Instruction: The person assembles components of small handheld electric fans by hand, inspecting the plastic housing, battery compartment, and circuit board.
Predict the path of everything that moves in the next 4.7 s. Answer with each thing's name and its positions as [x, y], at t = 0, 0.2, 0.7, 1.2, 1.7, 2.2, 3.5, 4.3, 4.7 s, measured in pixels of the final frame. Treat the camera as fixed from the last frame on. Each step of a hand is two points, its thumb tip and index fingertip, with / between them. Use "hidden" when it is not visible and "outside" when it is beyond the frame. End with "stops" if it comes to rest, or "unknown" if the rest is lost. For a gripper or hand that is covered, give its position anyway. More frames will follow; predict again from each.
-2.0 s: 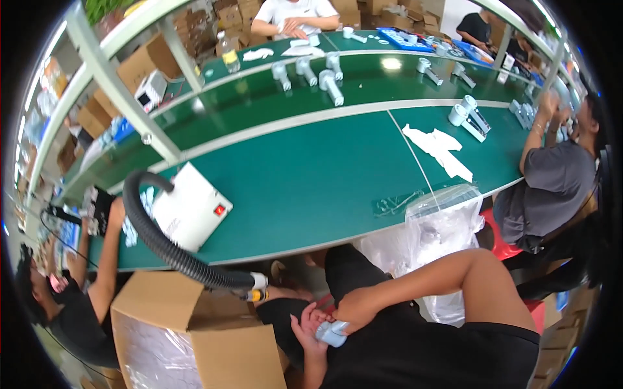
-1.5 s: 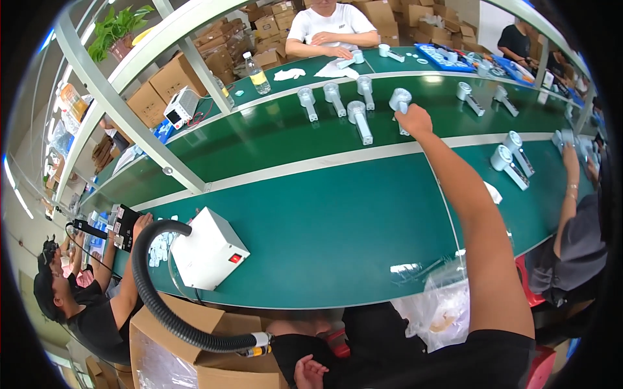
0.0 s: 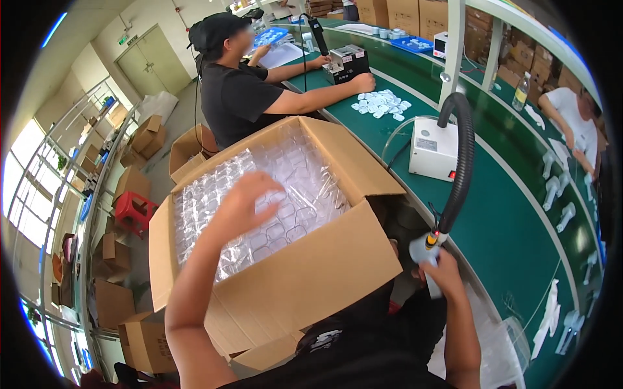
light blue handheld fan: [426, 261] [412, 250] [420, 272] [447, 309] [443, 328] [474, 263] [424, 305] [397, 324] [391, 322]
clear plastic cover: hidden hidden [270, 159] [388, 305] [420, 250] [422, 304] [433, 307] hidden hidden
left hand: [275, 204]/[278, 192] [276, 183]/[277, 176] [276, 166]/[277, 161] [389, 270]/[405, 284] [425, 254]/[429, 240] [425, 301]/[436, 270] [411, 273]/[420, 288] [400, 297]/[404, 314] [393, 296]/[399, 311]
right hand: [424, 264]/[426, 259] [407, 254]/[409, 249] [410, 278]/[417, 277] [435, 314]/[438, 305] [435, 330]/[440, 321] [467, 274]/[463, 252] [437, 325]/[445, 311] [403, 337]/[411, 335] [396, 330]/[404, 336]

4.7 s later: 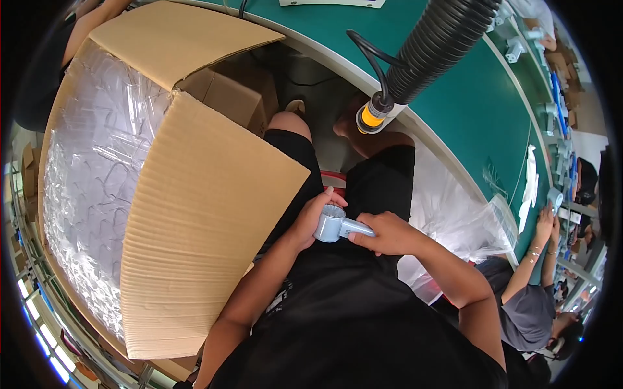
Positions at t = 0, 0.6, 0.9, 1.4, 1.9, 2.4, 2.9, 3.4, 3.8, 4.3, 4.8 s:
light blue handheld fan: [340, 226] [333, 234] [324, 227] [359, 243] [363, 239] [334, 233] [333, 228] [333, 233] [335, 221] [352, 228] [350, 227]
clear plastic cover: hidden hidden hidden [403, 247] [412, 239] hidden hidden hidden hidden [378, 229] [372, 231]
left hand: [327, 188]/[344, 204] [319, 190]/[334, 218] [306, 188]/[324, 214] [331, 230]/[370, 207] [348, 221]/[376, 202] [334, 190]/[344, 220] [324, 188]/[338, 210] [327, 195]/[337, 217] [327, 183]/[340, 206] [336, 177]/[351, 208] [339, 188]/[351, 215]
right hand: [352, 238]/[364, 236] [336, 240]/[356, 233] [330, 235]/[348, 226] [399, 266]/[397, 239] [408, 261]/[429, 233] [352, 249]/[364, 234] [343, 239]/[355, 225] [344, 242]/[354, 226] [351, 237]/[357, 222] [412, 242]/[389, 227] [399, 248]/[389, 236]

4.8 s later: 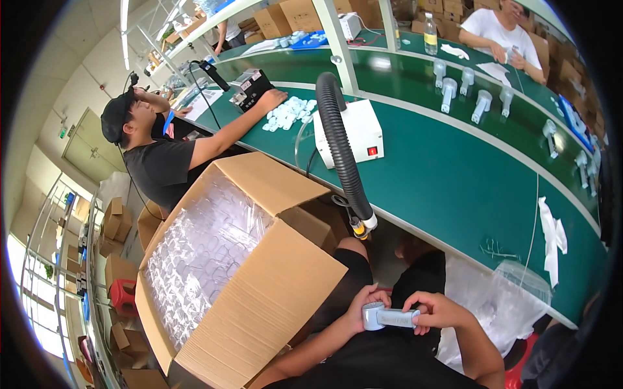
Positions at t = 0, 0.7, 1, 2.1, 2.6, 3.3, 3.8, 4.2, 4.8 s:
light blue handheld fan: [386, 316] [503, 181] [522, 122] hidden [509, 116] stops
light blue handheld fan: [439, 73] [439, 73] [439, 73] [457, 66] [393, 264] [387, 252] [436, 265] [458, 287] [453, 271]
clear plastic cover: [397, 312] [519, 181] hidden hidden hidden hidden hidden hidden hidden
clear plastic cover: hidden hidden hidden hidden hidden [228, 213] [350, 325] [380, 246] [392, 269]
left hand: [376, 285]/[384, 304] [365, 275]/[385, 282] [352, 277]/[367, 280] [379, 301]/[390, 300] [208, 311]/[209, 302] [223, 226]/[229, 215] [361, 335]/[366, 314] [389, 244]/[385, 231] [376, 250]/[389, 255]
right hand: [414, 320]/[406, 312] [529, 190]/[523, 176] [521, 130]/[527, 126] [451, 70]/[446, 75] [386, 278]/[385, 277] [379, 264]/[378, 264] [429, 288]/[427, 276] [450, 303]/[449, 294] [440, 284]/[436, 261]

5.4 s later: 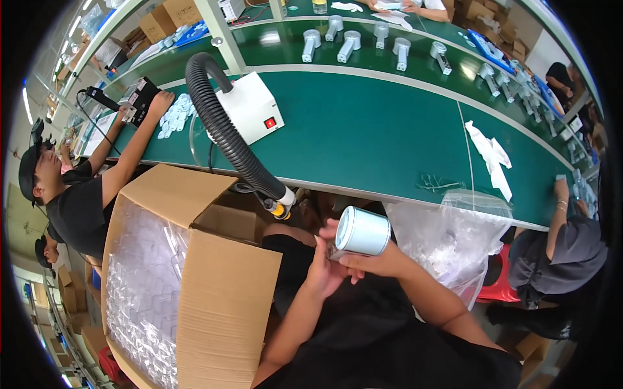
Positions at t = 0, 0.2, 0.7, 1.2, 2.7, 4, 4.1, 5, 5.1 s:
light blue handheld fan: [361, 233] [347, 253] [339, 280] [323, 288] [412, 102] hidden hidden [393, 50] [393, 50]
light blue handheld fan: [334, 27] [334, 27] [334, 27] [334, 27] [334, 27] [348, 6] [380, 34] [278, 214] [286, 226]
left hand: [316, 235]/[356, 240] [293, 238]/[329, 229] [324, 252]/[344, 264] [323, 260]/[341, 270] [298, 257]/[317, 250] [315, 277]/[326, 268] [316, 297]/[330, 282] [182, 276]/[171, 265] [163, 276]/[154, 264]
right hand: [343, 266]/[331, 234] [361, 277]/[355, 263] [348, 287]/[362, 278] [336, 296]/[352, 289] [429, 127]/[417, 105] [354, 16]/[353, 7] [368, 45]/[364, 47] [281, 227]/[281, 229] [293, 243]/[294, 244]

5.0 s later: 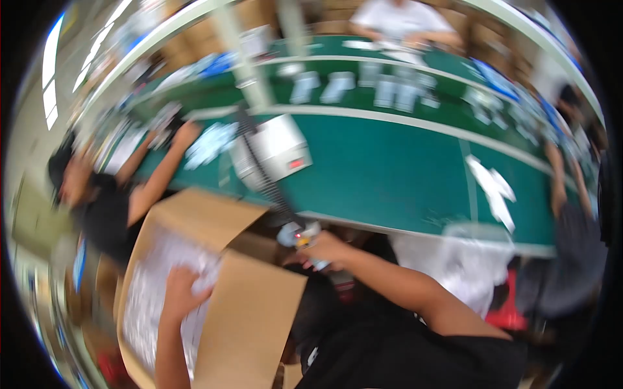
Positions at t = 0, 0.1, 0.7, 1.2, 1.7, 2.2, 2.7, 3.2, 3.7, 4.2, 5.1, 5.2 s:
light blue handheld fan: [300, 241] [311, 252] [396, 250] [397, 257] [364, 242] [359, 276] [366, 308] [343, 316] [356, 315] [416, 268] [428, 90] [422, 93]
clear plastic cover: [200, 277] [190, 279] [339, 252] [333, 251] [352, 280] hidden hidden hidden [370, 314] [431, 263] [429, 99] [423, 102]
left hand: [211, 289]/[200, 279] [194, 287]/[186, 276] [334, 248]/[327, 242] [338, 253]/[330, 243] [363, 291]/[359, 271] [365, 298]/[349, 262] [358, 285]/[371, 285] [334, 292]/[351, 292] [331, 286]/[355, 284] [337, 273]/[351, 264] [146, 325]/[138, 312] [130, 329]/[130, 325]
right hand: [303, 253]/[303, 254] [312, 267]/[313, 268] [391, 270]/[387, 262] [395, 267]/[384, 262] [364, 262]/[346, 255] [365, 305]/[360, 266] [376, 314]/[389, 311] [353, 322]/[369, 316] [370, 314]/[359, 310] [429, 271]/[414, 269] [438, 118]/[424, 110] [447, 111]/[428, 103]

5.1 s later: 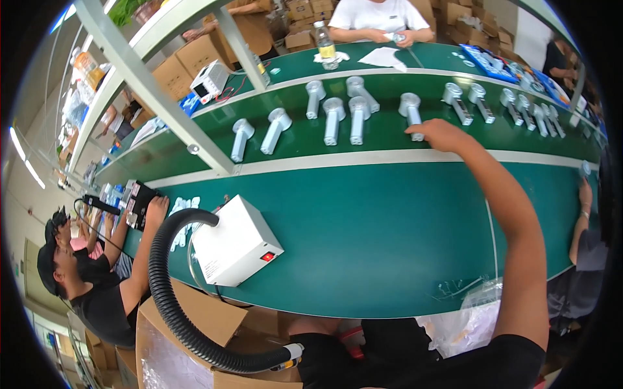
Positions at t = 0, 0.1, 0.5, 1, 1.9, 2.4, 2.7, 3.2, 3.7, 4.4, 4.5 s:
light blue handheld fan: [412, 114] [402, 122] stops
light blue handheld fan: [314, 97] [314, 97] [321, 92] [408, 124] [308, 339] [396, 342] [419, 349] [407, 378] [417, 353] [377, 367] [373, 369]
clear plastic cover: hidden hidden hidden hidden outside [338, 351] [339, 345] [362, 368] [373, 348] hidden hidden
left hand: outside outside outside outside/[158, 387] outside [330, 336]/[325, 329] [338, 333]/[326, 323] [360, 358]/[357, 344] [349, 343]/[370, 338] [349, 350]/[368, 339] [349, 352]/[367, 347]
right hand: [429, 138]/[410, 133] [439, 128]/[413, 122] [313, 108]/[322, 106] [410, 99]/[404, 89] [309, 344]/[309, 341] [393, 353]/[390, 341] [411, 355]/[403, 342] [408, 366]/[385, 341] [396, 380]/[375, 357] [382, 371]/[384, 366] [382, 372]/[389, 367]

